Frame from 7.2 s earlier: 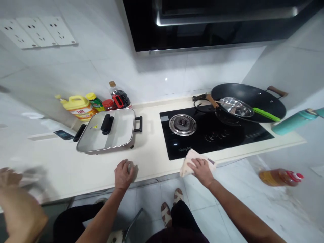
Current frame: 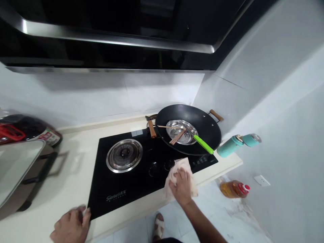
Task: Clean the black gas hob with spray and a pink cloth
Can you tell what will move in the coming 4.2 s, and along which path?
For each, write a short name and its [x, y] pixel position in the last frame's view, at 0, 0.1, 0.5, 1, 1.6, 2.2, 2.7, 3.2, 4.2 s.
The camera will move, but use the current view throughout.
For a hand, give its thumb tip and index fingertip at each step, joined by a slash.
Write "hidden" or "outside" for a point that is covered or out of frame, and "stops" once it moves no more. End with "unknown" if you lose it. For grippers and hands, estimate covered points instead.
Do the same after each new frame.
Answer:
pink cloth: [180, 177] [179, 182] [197, 171] [133, 199] [151, 150] [162, 159] [158, 151] [173, 159] [142, 199]
right hand: [174, 180]/[175, 175] [172, 187]/[171, 181] [188, 172]/[191, 168] [129, 212]/[125, 201] [149, 153]/[147, 148] [166, 170]/[159, 162] [160, 155]/[155, 149] [174, 158]/[171, 150] [148, 209]/[140, 197]

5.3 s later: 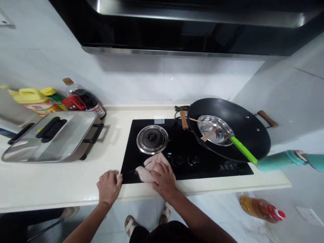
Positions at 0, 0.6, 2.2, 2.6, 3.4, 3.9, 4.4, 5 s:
pink cloth: [155, 168] [242, 179] hidden [156, 175] [114, 179] [187, 178] [142, 182] [165, 163]
left hand: [119, 175]/[117, 175] [119, 173]/[117, 174] [95, 182]/[97, 178] stops
right hand: [151, 184]/[150, 174] [237, 174]/[245, 170] unknown

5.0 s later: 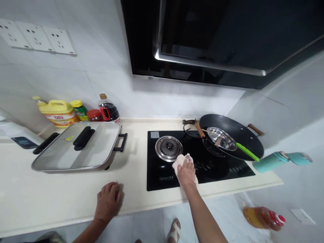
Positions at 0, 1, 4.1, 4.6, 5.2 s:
pink cloth: [184, 168] [175, 136] [155, 128] [166, 129] [127, 134]
right hand: [181, 165]/[187, 160] [171, 133]/[170, 131] [156, 129]/[157, 127] [166, 129]/[170, 127] [129, 137]/[128, 132]

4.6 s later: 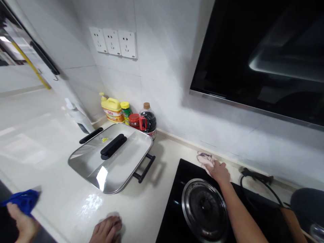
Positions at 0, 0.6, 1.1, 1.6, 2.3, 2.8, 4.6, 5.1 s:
pink cloth: [208, 162] [158, 148] [131, 215] [167, 154] [139, 222] [161, 199] [224, 177] [238, 219]
right hand: [207, 163]/[214, 162] [159, 154]/[160, 147] [129, 240]/[129, 217] [171, 158]/[172, 150] [145, 226]/[144, 218] [165, 189]/[164, 178] [224, 181]/[219, 173] [234, 218]/[231, 211]

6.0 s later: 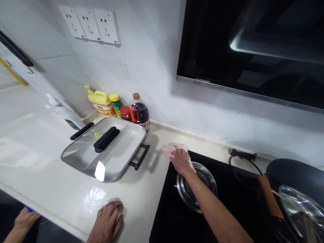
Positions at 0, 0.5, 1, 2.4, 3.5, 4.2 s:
pink cloth: [176, 153] [156, 210] [170, 149] [219, 209] [152, 213] [188, 220]
right hand: [171, 158]/[171, 154] [149, 228]/[152, 218] [169, 153]/[169, 152] [208, 202]/[212, 195] [143, 223]/[145, 213] [180, 224]/[185, 212]

